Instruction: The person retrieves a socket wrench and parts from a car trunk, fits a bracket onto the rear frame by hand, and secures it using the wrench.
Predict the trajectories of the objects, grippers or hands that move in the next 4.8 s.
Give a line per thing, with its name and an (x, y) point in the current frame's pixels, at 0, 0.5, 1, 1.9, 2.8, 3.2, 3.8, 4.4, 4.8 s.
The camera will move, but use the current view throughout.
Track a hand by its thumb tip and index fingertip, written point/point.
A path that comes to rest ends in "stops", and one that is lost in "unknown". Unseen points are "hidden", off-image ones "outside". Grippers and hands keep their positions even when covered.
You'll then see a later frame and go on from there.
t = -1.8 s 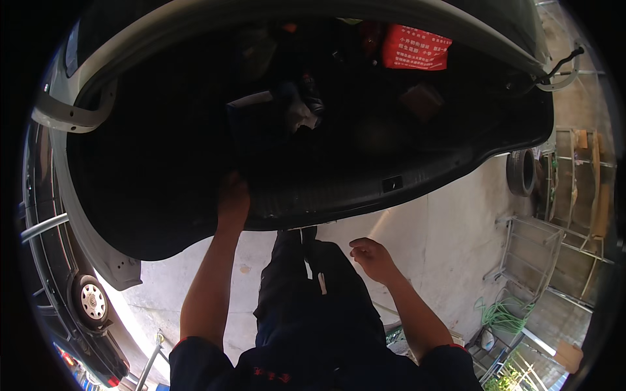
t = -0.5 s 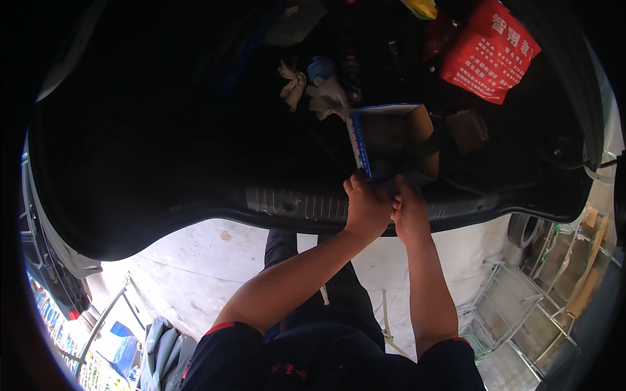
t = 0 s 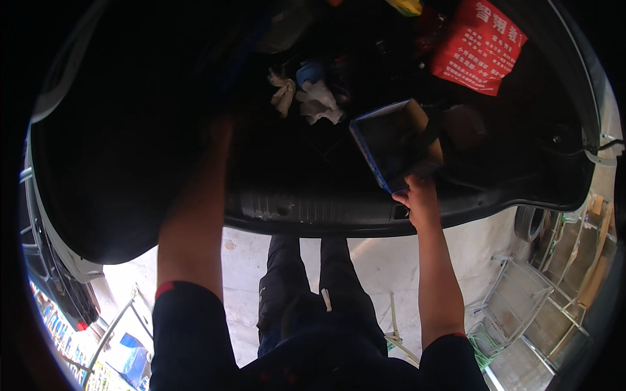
blue open cardboard box: (396, 145) (366, 145) (249, 136) (454, 298) hidden hidden hidden hidden hidden
small black plastic bracket: hidden hidden hidden (455, 298) (542, 269) (541, 191) hidden hidden hidden
left hand: (230, 115)/(224, 112) (215, 102)/(206, 101) (187, 158)/(196, 148) (460, 296)/(474, 272) (542, 270)/(541, 271) (543, 191)/(540, 190) (544, 97)/(540, 97) (526, 19)/(525, 20) outside
right hand: (406, 176)/(409, 168) (373, 178)/(389, 155) (274, 151)/(289, 133) (411, 285)/(409, 276) (466, 308)/(464, 307) (517, 243)/(514, 242) (547, 151)/(543, 152) (538, 44)/(534, 44) outside

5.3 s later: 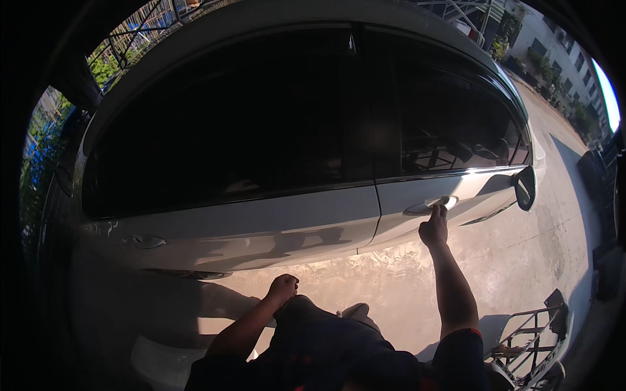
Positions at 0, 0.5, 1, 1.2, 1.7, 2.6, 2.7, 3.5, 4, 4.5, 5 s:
white car front door: (448, 168) (443, 165) (494, 249) (512, 273) (502, 293) (502, 293) (502, 293) (502, 293) (502, 293) (502, 293) hidden
left hand: (293, 278)/(298, 284) (314, 295)/(319, 297) (334, 247)/(336, 252) (343, 215)/(347, 219) (338, 158)/(341, 160) (343, 137)/(333, 152) (343, 138)/(333, 152) (359, 192)/(364, 195) (232, 379)/(234, 382) (230, 349)/(232, 349) (192, 367)/(192, 366)
right hand: (429, 224)/(435, 207) (429, 223)/(428, 209) (471, 310)/(474, 301) (467, 357)/(473, 351) (438, 360)/(433, 359) (358, 172)/(360, 173) (361, 169)/(363, 169) (434, 373)/(435, 373) (485, 347)/(487, 348) (353, 320)/(355, 319) (289, 297)/(292, 299)

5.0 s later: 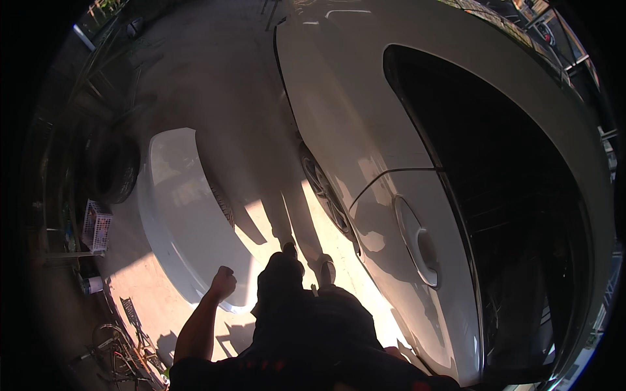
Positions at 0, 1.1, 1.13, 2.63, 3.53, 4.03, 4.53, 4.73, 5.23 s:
left hand: (231, 277)/(230, 272) (193, 26)/(196, 25) (198, 22)/(201, 21) outside outside outside outside outside outside
right hand: (378, 345)/(377, 346) (205, 11)/(206, 12) (210, 7)/(210, 9) outside (417, 17)/(417, 21) (410, 40)/(410, 46) outside outside outside

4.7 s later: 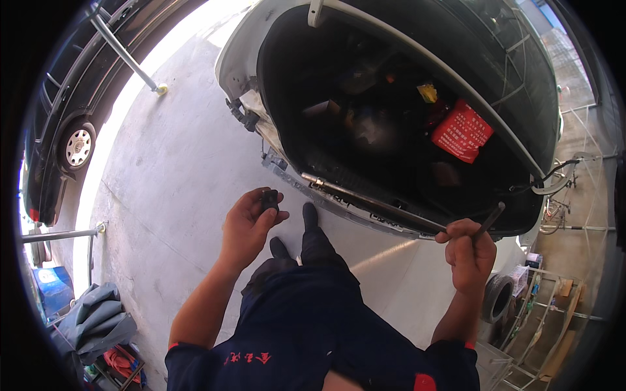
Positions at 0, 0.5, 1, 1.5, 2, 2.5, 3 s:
small black plastic bracket: (270, 200) (261, 180) (256, 125) (245, 91) (245, 79) stops
metal T-handle socket wrench: (396, 211) (366, 212) (359, 128) (319, 97) (319, 94) stops
left hand: (270, 210)/(270, 191) (264, 191)/(262, 173) (264, 135)/(256, 113) (244, 101)/(240, 86) (240, 91)/(235, 77) stops
right hand: (459, 231)/(447, 228) (435, 239)/(422, 233) (427, 147)/(412, 147) (393, 102)/(376, 101) (394, 79)/(377, 82) (395, 69)/(379, 72) (391, 62)/(378, 68)

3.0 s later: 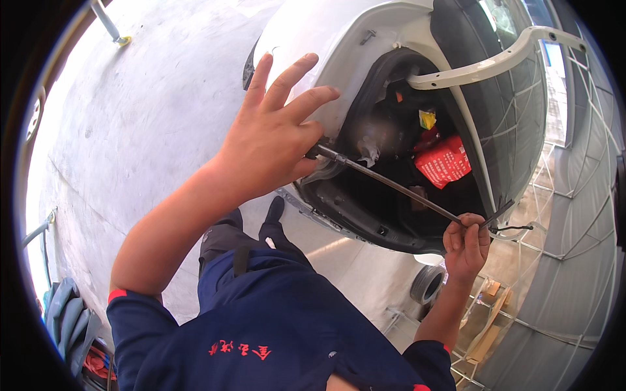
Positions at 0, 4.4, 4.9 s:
left hand: (309, 159)/(303, 144) (317, 135)/(320, 117) (317, 157)/(322, 126)

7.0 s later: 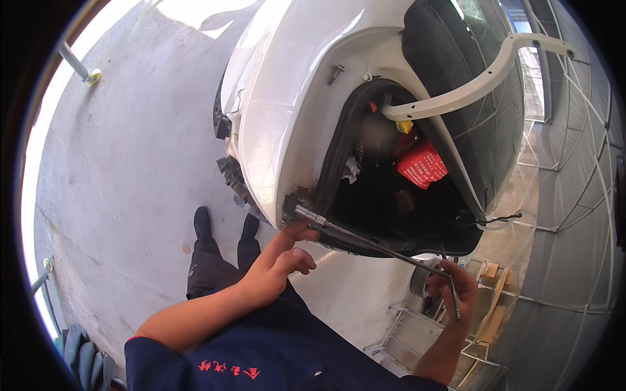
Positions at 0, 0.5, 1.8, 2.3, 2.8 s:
small black plastic bracket: (292, 206) (295, 208) (290, 194) hidden hidden
metal T-handle socket wrench: (379, 248) (377, 240) (403, 213) hidden hidden
left hand: (298, 249)/(309, 224) (291, 226)/(310, 221) (280, 202)/(284, 193) (280, 207)/(285, 197) (287, 216)/(286, 209)
right hand: (445, 288)/(444, 261) (449, 275)/(448, 254) (485, 245)/(480, 225) unknown

